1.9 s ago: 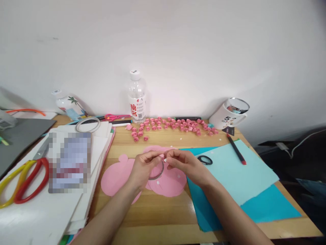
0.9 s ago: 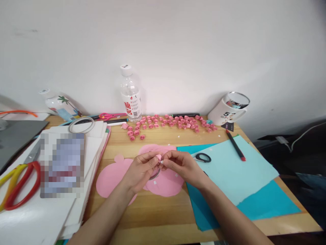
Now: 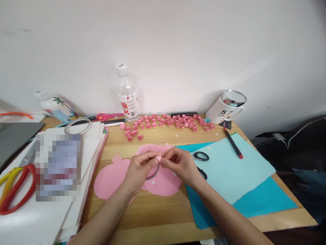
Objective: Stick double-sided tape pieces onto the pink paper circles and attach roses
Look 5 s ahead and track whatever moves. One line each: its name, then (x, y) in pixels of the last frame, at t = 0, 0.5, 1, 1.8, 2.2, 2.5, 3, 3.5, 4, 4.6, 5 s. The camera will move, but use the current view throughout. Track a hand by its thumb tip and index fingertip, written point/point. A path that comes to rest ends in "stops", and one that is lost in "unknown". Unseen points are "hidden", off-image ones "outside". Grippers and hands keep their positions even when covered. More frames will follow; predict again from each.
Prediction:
small pink paper rose: (158, 159) (158, 158) (159, 159) (159, 161) (158, 159) (150, 152) (156, 155) (158, 157) (163, 169) (159, 158) (162, 158)
left hand: (162, 159)/(162, 155) (160, 160)/(161, 154) (161, 160)/(163, 157) (159, 161)/(163, 156) (159, 161)/(162, 156) (152, 153)/(152, 149) (157, 156)/(158, 154) (159, 158)/(161, 157) (165, 173)/(163, 173) (162, 160)/(164, 158) (161, 159)/(163, 155)
right hand: (159, 160)/(167, 163) (161, 158)/(164, 159) (161, 160)/(162, 165) (162, 162)/(162, 168) (163, 161)/(162, 166) (169, 157)/(169, 158) (165, 158)/(162, 159) (165, 159)/(161, 161) (164, 169)/(166, 169) (163, 160)/(158, 159) (164, 160)/(159, 156)

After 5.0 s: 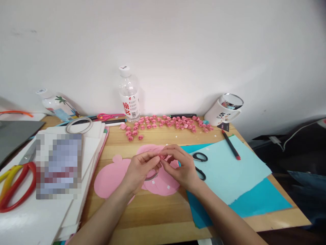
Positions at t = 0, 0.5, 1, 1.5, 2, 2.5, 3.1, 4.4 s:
small pink paper rose: (162, 157) (161, 156) (159, 157) (158, 156) (163, 150) (166, 127) hidden hidden
pink paper spiral strip: hidden hidden hidden hidden hidden (164, 158) (164, 158) (167, 166)
thin double-sided tape roll: (149, 168) (149, 168) (149, 168) (149, 168) (149, 168) (149, 168) (148, 168) (141, 173)
left hand: (161, 158)/(163, 155) (162, 158)/(161, 155) (159, 155)/(160, 156) (160, 155)/(160, 155) (155, 154)/(155, 150) (146, 153)/(150, 149) (164, 170)/(161, 151) (146, 155)/(150, 144)
right hand: (164, 160)/(159, 156) (163, 160)/(159, 155) (163, 160)/(159, 159) (161, 160)/(158, 158) (166, 153)/(164, 154) (167, 130)/(166, 130) (178, 144)/(175, 142) (179, 158)/(181, 162)

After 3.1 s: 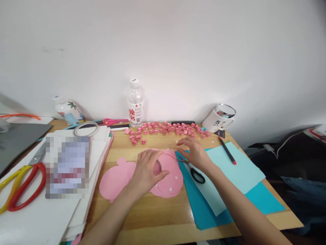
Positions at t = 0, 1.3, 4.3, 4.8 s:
pink paper spiral strip: (169, 160) (170, 167) (167, 166) (167, 165)
thin double-sided tape roll: (152, 169) (145, 174) stops
left hand: (167, 171)/(164, 153) (150, 158)/(153, 147) (171, 183)/(165, 179) (166, 170)/(169, 173)
right hand: (179, 148)/(177, 146) (181, 160)/(182, 164) unknown

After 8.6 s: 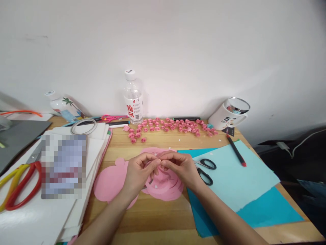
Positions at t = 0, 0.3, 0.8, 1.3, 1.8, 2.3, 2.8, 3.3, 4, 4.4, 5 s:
right hand: (162, 162)/(160, 163) (162, 162)/(159, 162) (163, 161)/(160, 161) (162, 163)/(162, 163) (163, 163)/(164, 156) (164, 162)/(164, 153) (164, 163)/(163, 153) (164, 162)/(163, 153) (165, 160)/(165, 151) stops

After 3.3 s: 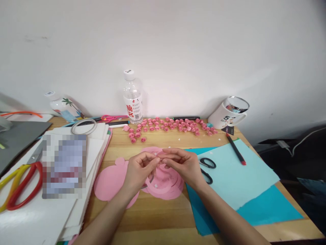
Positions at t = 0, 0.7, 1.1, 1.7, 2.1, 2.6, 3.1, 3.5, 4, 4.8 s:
left hand: (160, 159)/(158, 163) (161, 159)/(159, 162) (161, 160)/(159, 163) (161, 161)/(162, 162) (158, 157)/(158, 160) (160, 159)/(159, 160) (160, 160)/(160, 164) (162, 161)/(162, 168) (165, 168)/(162, 178) (163, 162)/(158, 172)
right hand: (163, 161)/(163, 152) (165, 159)/(165, 150) (164, 161)/(166, 150) (164, 162)/(166, 150) (163, 164)/(164, 151) (164, 159)/(164, 152) (164, 162)/(166, 155) (162, 166)/(165, 158) (159, 179)/(160, 158) (161, 168)/(162, 164)

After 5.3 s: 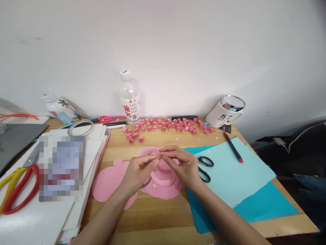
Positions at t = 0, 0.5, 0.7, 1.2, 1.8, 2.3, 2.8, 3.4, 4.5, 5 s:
left hand: (159, 161)/(162, 165) (159, 159)/(157, 176) (158, 159)/(155, 177) (157, 158)/(154, 174) (155, 158)/(155, 171) (154, 156)/(156, 169) (155, 157)/(155, 171) (155, 156)/(158, 167) (157, 157)/(160, 167) (156, 157)/(157, 169)
right hand: (164, 158)/(160, 156) (165, 157)/(167, 150) (165, 155)/(165, 148) (164, 158)/(169, 152) (164, 158)/(169, 158) (165, 155)/(166, 153) (164, 158)/(168, 155) (165, 155)/(163, 152) (164, 158)/(166, 155) (165, 154)/(165, 151)

